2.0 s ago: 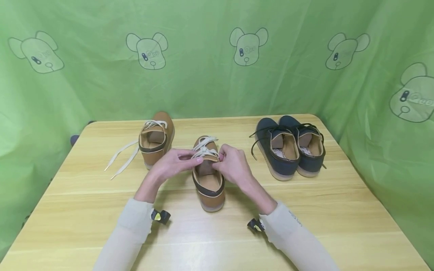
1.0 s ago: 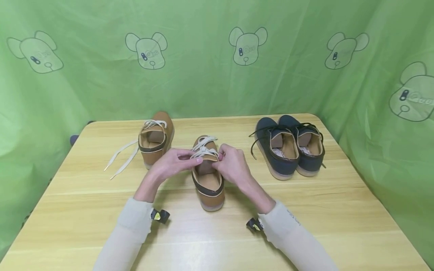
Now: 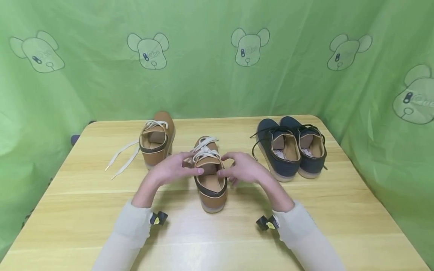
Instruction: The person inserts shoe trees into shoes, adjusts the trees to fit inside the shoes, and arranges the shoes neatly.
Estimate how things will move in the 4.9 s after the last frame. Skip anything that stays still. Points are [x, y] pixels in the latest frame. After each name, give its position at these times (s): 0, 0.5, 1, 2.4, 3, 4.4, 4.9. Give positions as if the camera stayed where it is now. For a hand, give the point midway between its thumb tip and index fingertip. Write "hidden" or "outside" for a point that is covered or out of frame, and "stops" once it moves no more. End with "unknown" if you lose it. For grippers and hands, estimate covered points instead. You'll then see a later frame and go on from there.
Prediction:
brown shoe with white laces: [211, 176] [211, 177] [208, 176] [159, 124] [113, 105] [114, 138] [122, 142]
tan cardboard shoe tree: [210, 169] [210, 169] [207, 168] [160, 115] [113, 97] [114, 132] [122, 136]
left hand: [212, 160] [212, 171] [208, 170] [153, 112] [107, 96] unknown
right hand: [229, 166] [231, 167] [229, 170] [185, 111] [140, 100] [136, 136] [140, 145]

